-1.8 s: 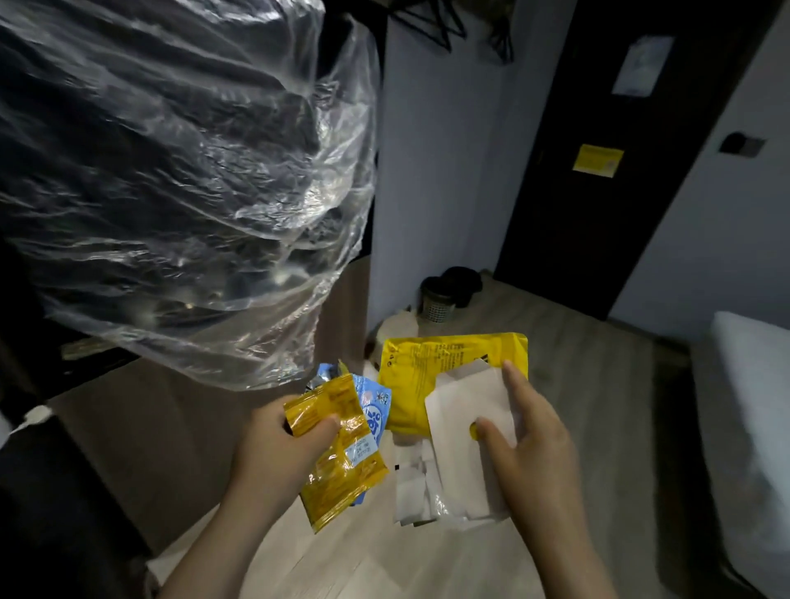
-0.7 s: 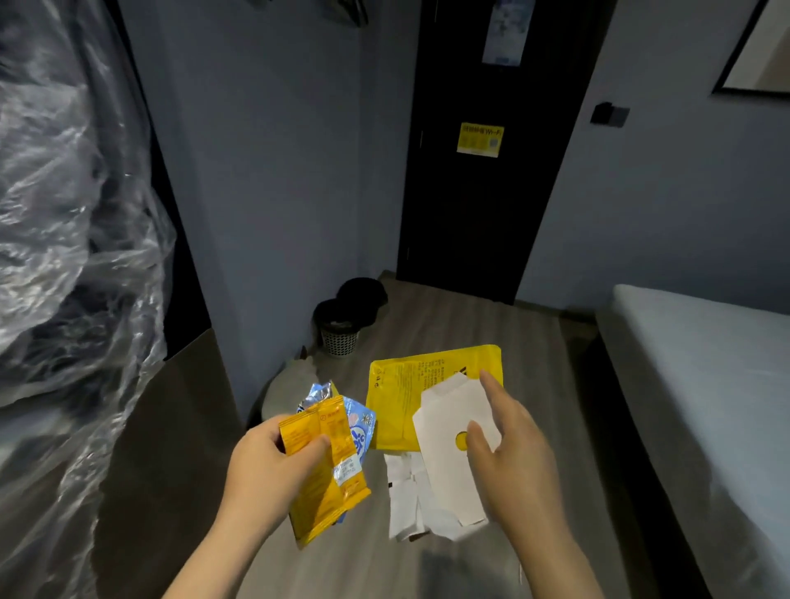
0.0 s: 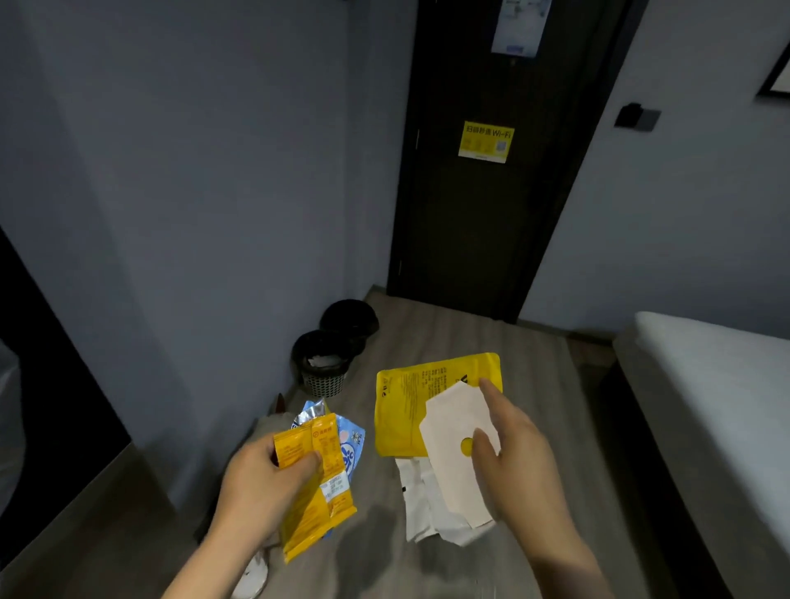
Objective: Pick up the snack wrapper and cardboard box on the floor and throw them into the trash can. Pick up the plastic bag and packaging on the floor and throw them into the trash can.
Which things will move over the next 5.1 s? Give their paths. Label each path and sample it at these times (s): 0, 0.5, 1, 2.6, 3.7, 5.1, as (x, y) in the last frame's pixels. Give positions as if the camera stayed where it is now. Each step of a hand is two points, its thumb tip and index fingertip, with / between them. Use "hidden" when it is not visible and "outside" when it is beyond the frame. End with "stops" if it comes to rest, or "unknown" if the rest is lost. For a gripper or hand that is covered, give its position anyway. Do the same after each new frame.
yellow and blue snack wrappers: (317, 475) (336, 342) (371, 266) (312, 288) (325, 309) (326, 259)
yellow pouch with white cardboard packaging: (441, 438) (418, 342) (422, 284) (344, 324) (335, 339) (335, 339)
left hand: (313, 451)/(305, 463) (329, 348)/(327, 350) (362, 277)/(361, 281) (310, 304)/(307, 303) (324, 323)/(318, 326) (322, 296)/(308, 300)
right hand: (478, 426)/(481, 372) (442, 331)/(444, 296) (442, 268)/(440, 244) (347, 305)/(345, 301) (359, 323)/(357, 323) (331, 281)/(317, 284)

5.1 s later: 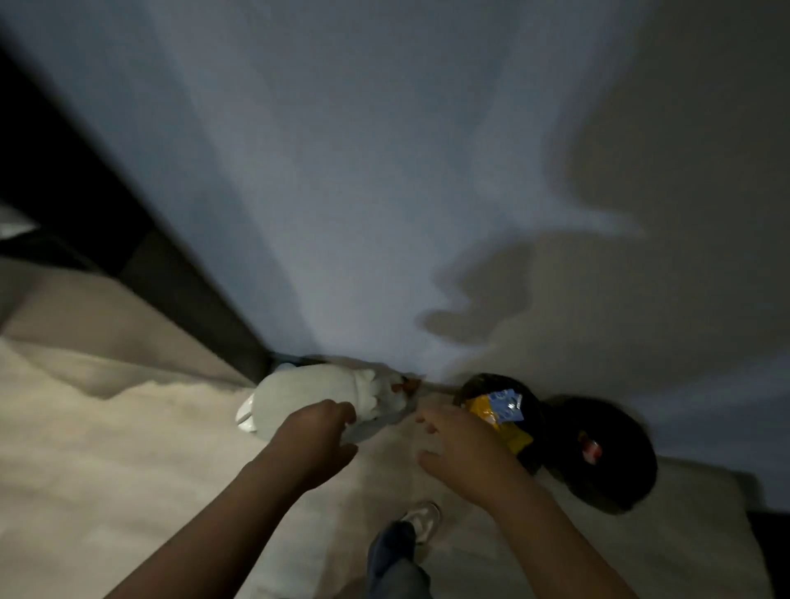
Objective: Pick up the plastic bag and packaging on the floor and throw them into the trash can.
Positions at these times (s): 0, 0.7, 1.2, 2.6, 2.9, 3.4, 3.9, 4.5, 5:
left hand: (363, 435)/(360, 404) outside outside unknown
right hand: (415, 446)/(412, 411) outside outside unknown

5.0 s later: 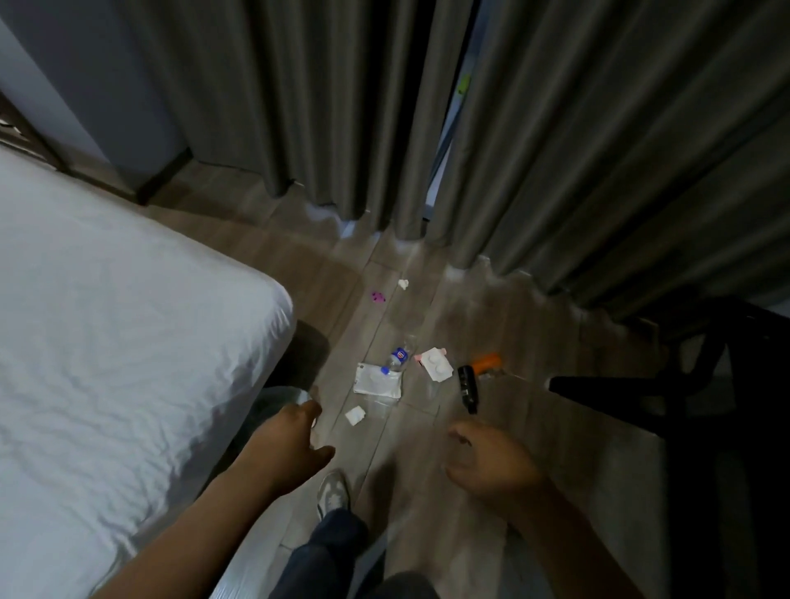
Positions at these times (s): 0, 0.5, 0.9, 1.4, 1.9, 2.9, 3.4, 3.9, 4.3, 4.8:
white plastic bag with green print: (279, 403) (279, 403) (279, 403) (279, 403) (266, 426) (303, 407) (300, 409) (299, 418) stops
left hand: (336, 444)/(324, 402) (336, 405)/(321, 388) (333, 410)/(322, 396) (319, 404)/(309, 386) (322, 415)/(308, 392) (361, 422)/(355, 387) (362, 418)/(349, 386) (359, 415)/(349, 395) stops
right hand: (446, 452)/(445, 427) (414, 391)/(411, 371) (385, 395)/(382, 379) (360, 401)/(355, 391) (367, 414)/(361, 403) (392, 404)/(388, 393) (390, 404)/(387, 385) (378, 412)/(373, 377) (377, 415)/(372, 378) (376, 408)/(371, 379)

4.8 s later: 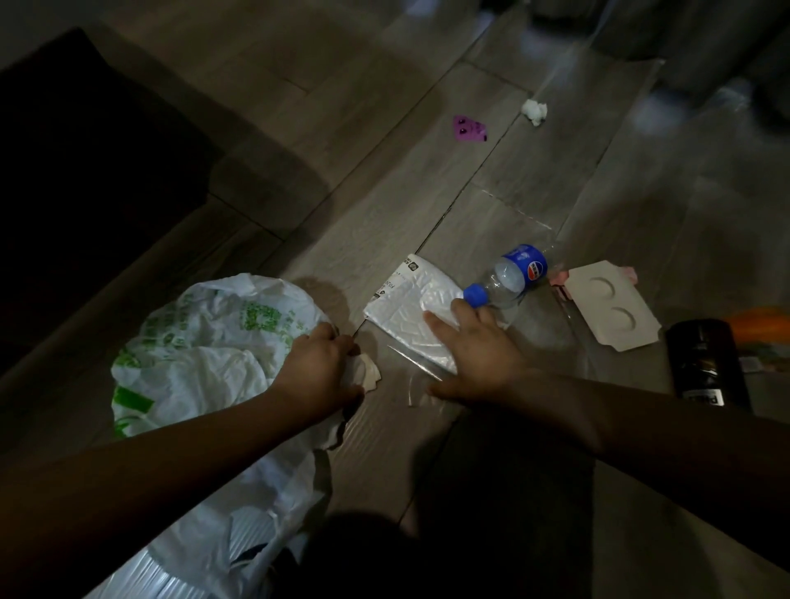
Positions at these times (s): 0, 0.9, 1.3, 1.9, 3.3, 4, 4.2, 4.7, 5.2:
white plastic bag with green print: (216, 380) (215, 382) (214, 384) (222, 387) (362, 326) hidden hidden hidden hidden
white and clear plastic packaging: (422, 311) (422, 309) (421, 307) (437, 304) (530, 200) hidden hidden hidden hidden
small white tissue: (365, 373) (366, 374) (364, 373) (358, 375) (434, 214) hidden hidden hidden hidden
left hand: (367, 388)/(359, 345) (367, 389)/(358, 343) (367, 389)/(359, 343) (366, 377)/(356, 355) (428, 233)/(417, 234) unknown
right hand: (427, 388)/(426, 304) (409, 387)/(428, 303) (400, 378)/(428, 303) (454, 327)/(441, 315) (541, 205)/(551, 192) unknown

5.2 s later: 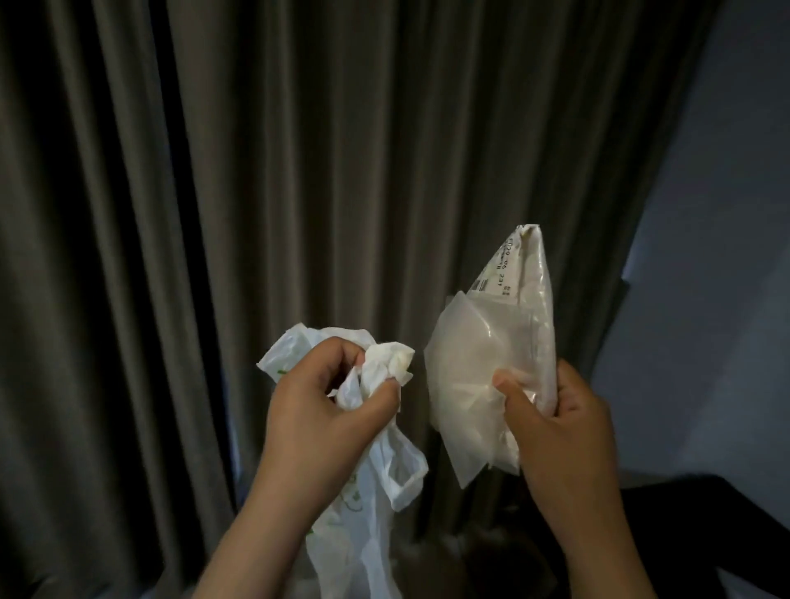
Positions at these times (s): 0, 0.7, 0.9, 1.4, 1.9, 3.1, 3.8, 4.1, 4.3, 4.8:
white plastic bag with green print: (360, 482) outside hidden hidden hidden hidden hidden hidden hidden hidden
small white tissue: (386, 364) outside hidden hidden hidden hidden hidden hidden hidden hidden
left hand: (394, 378)/(377, 385) outside unknown

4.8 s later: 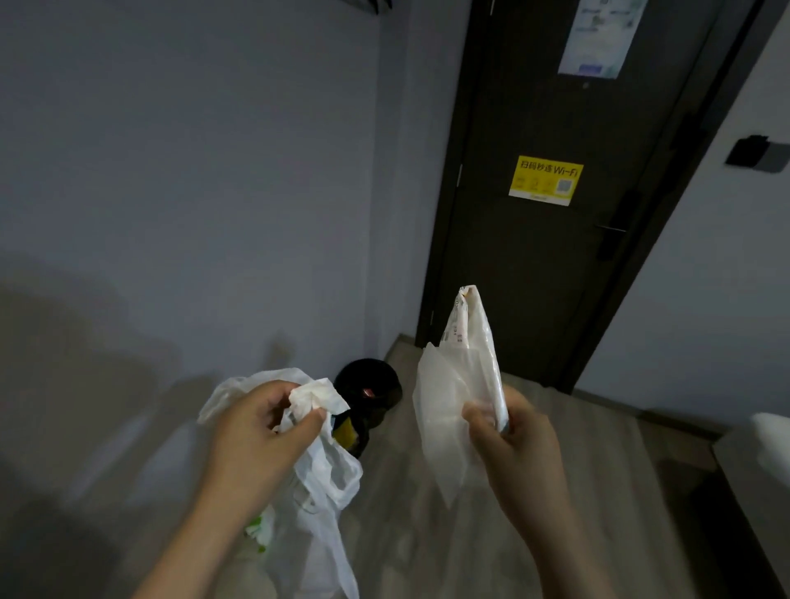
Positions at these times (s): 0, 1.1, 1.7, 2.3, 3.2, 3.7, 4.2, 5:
white plastic bag with green print: (306, 494) (348, 328) (334, 374) (331, 429) (327, 440) (319, 453) stops
white and clear plastic packaging: (458, 389) (413, 250) (387, 299) (373, 358) (346, 392) (326, 436) (331, 418) (331, 418)
small white tissue: (317, 398) (353, 269) (335, 324) (335, 383) (329, 428) hidden hidden hidden
left hand: (323, 413)/(325, 401) (357, 272)/(356, 271) (337, 324)/(334, 326) (338, 383)/(332, 387) (323, 425)/(318, 425) (305, 442)/(302, 443) (315, 416)/(311, 421) (346, 355)/(333, 356)
right hand: (465, 407)/(460, 395) (416, 265)/(414, 256) (393, 314)/(388, 308) (378, 370)/(375, 369) (354, 399)/(351, 398) (330, 447)/(331, 446) (347, 412)/(348, 409) (360, 338)/(351, 337)

